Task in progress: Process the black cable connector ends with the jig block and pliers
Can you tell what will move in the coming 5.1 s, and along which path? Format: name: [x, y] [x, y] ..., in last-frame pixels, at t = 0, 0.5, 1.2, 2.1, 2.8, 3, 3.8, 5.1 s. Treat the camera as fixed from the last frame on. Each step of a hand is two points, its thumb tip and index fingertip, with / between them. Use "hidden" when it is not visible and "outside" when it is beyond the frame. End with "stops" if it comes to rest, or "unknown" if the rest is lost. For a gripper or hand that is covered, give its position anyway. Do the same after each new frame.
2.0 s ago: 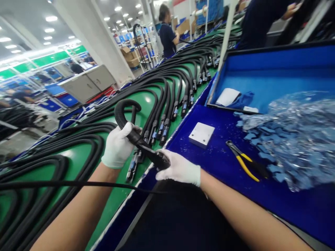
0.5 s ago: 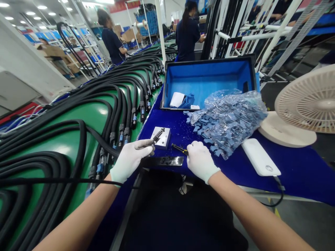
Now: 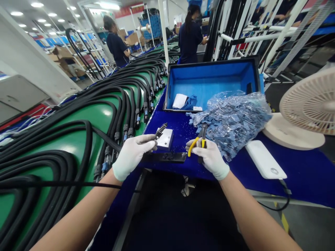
black hose with connector end: [118, 149] [124, 147] [127, 145] [129, 141] [168, 150] [160, 163] hidden [145, 111]
yellow-handled pliers: [199, 141] [187, 145] [172, 151] [195, 148] stops
left hand: [157, 141]/[157, 136] [162, 142]/[164, 137] [165, 137]/[169, 132] [169, 129]/[171, 126] [174, 157]/[181, 142] [174, 161]/[179, 135] unknown

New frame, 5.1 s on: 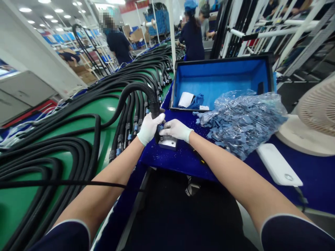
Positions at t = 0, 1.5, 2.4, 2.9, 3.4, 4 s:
black hose with connector end: hidden [131, 152] [121, 153] [128, 152] [133, 148] [134, 147]
yellow-handled pliers: [204, 148] [204, 148] [187, 154] [178, 147] [181, 146] hidden
left hand: [164, 114]/[163, 113] [131, 150]/[128, 141] [163, 142]/[163, 138] [169, 143]/[169, 139] [181, 134]/[181, 130] [180, 129]/[181, 131]
right hand: [161, 133]/[166, 134] [161, 183]/[154, 171] [189, 165]/[185, 159] [185, 162]/[179, 160] [189, 157]/[186, 154] [192, 158]/[193, 144]

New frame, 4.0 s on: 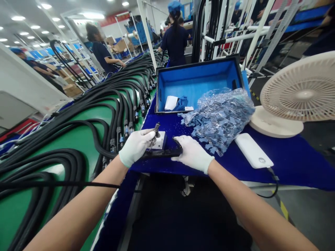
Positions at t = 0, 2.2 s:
black hose with connector end: [114, 155] [136, 117]
left hand: [157, 132]/[161, 133] [147, 120]/[146, 118]
right hand: [173, 157]/[174, 144] [165, 138]/[165, 136]

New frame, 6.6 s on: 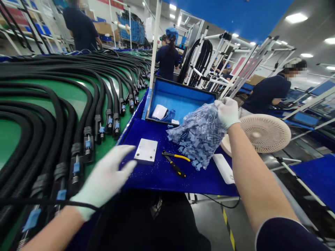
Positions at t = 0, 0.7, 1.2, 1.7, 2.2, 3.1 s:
clear plastic bag of blue clips: [200, 132] [191, 126] [195, 124] [197, 123] [208, 127] [210, 136]
left hand: [132, 162]/[133, 149] [176, 164]/[181, 157] [177, 164]/[180, 160] [178, 164]/[181, 160] [179, 163]/[182, 161] [183, 163]/[185, 162]
right hand: [214, 102]/[215, 105] [205, 92]/[208, 96] [210, 89]/[212, 94] [219, 88]/[221, 95] [227, 98]/[228, 101] [186, 127]/[184, 123]

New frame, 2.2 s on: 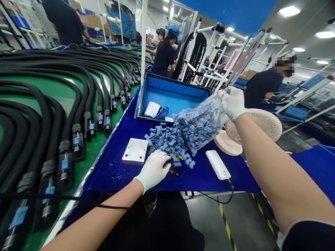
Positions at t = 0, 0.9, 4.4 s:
clear plastic bag of blue clips: [200, 123] [205, 134] [205, 134]
right hand: [217, 92]/[218, 96] [178, 124]/[176, 121] outside/[79, 229]

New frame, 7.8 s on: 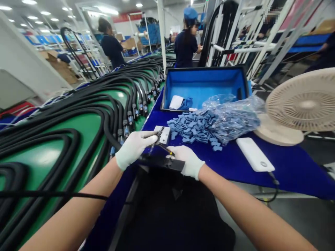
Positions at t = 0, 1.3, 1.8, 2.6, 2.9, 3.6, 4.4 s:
black hose with connector end: [117, 146] [124, 141] [131, 155] [133, 146] [138, 132] [148, 108] [122, 111]
yellow-handled pliers: [167, 151] [188, 152] stops
left hand: [159, 136]/[161, 132] [158, 136]/[158, 131] [172, 155]/[178, 153] [145, 142]/[150, 143] unknown
right hand: [168, 157]/[167, 155] [175, 169]/[174, 150] [174, 165]/[175, 147] [173, 175]/[172, 160] [218, 151]/[220, 148] [190, 141]/[188, 138] [151, 133]/[156, 135]

